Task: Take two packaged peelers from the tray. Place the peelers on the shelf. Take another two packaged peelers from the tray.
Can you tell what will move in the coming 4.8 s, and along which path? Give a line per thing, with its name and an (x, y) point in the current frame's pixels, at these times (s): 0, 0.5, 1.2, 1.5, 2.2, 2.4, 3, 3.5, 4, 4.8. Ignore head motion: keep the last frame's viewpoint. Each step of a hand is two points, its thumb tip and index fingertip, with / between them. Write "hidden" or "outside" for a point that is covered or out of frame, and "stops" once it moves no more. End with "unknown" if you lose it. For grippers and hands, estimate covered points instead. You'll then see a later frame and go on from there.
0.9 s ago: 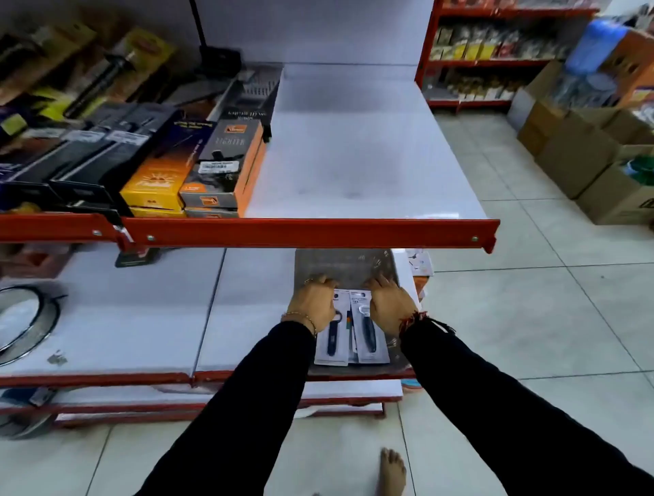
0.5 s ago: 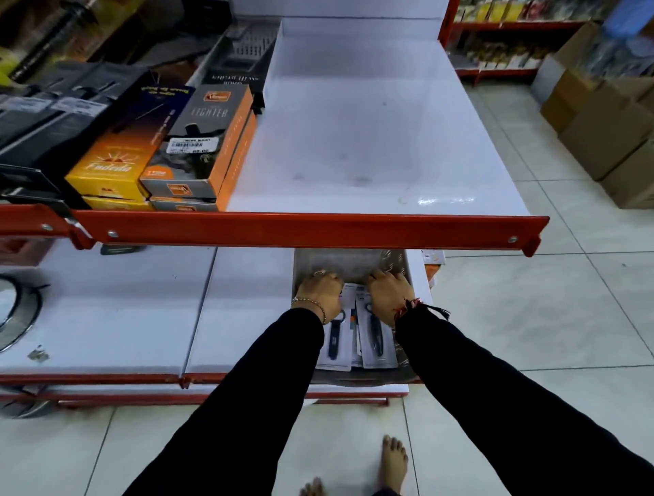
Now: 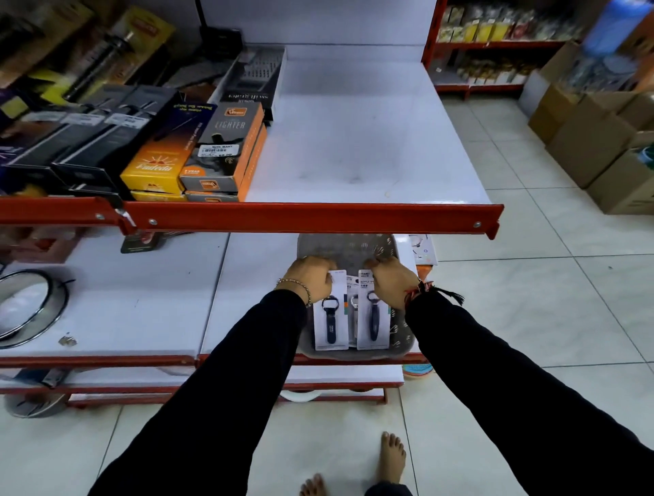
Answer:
packaged opener with flat dark handle: (331, 311) (325, 314) (290, 107) (301, 151) (302, 171) stops
packaged opener with rounded dark handle: (374, 310) (383, 315) (379, 108) (355, 147) (357, 174) stops
packaged opener with flat white handle: hidden hidden (358, 314) (358, 314) (358, 314) (358, 314) (358, 314) (358, 314) (359, 312) (380, 315)
left hand: (325, 274)/(330, 270) (313, 258)/(327, 247) (269, 21)/(284, 10) (289, 83)/(296, 78) (301, 141)/(309, 119) (302, 124)/(317, 110) (327, 281)/(341, 279) (334, 288)/(336, 268) (333, 293)/(332, 272) (323, 265)/(328, 257)
right hand: (384, 281)/(368, 263) (404, 282)/(378, 250) (389, 57)/(383, 16) (356, 103)/(355, 81) (357, 124)/(344, 102) (370, 112)/(355, 101) (378, 283)/(376, 285) (372, 284)/(358, 269) (366, 288)/(357, 274) (403, 269)/(385, 252)

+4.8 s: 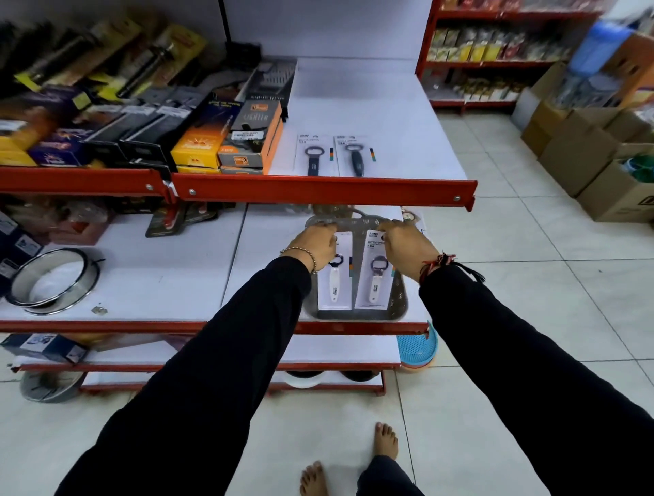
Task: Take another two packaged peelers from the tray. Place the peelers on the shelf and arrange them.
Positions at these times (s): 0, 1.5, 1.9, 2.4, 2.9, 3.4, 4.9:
packaged opener with flat dark handle: (314, 156) (314, 156) (314, 156) (314, 156) (314, 157) (313, 156) (309, 143)
packaged opener with white handle: (335, 271) (404, 149) (401, 158) (403, 158) hidden hidden (392, 156)
packaged opener with flat white handle: (377, 271) (447, 152) (444, 160) (440, 161) hidden hidden (433, 155)
left hand: (330, 235)/(333, 231) (386, 117)/(393, 115) (386, 134)/(389, 134) (321, 134)/(323, 115) (312, 175)/(312, 145) (317, 174)/(306, 145) (409, 174)/(393, 143)
right hand: (396, 237)/(382, 225) (449, 114)/(433, 118) (441, 129)/(426, 136) (377, 137)/(368, 115) (354, 171)/(343, 144) (358, 173)/(345, 144) (435, 169)/(429, 143)

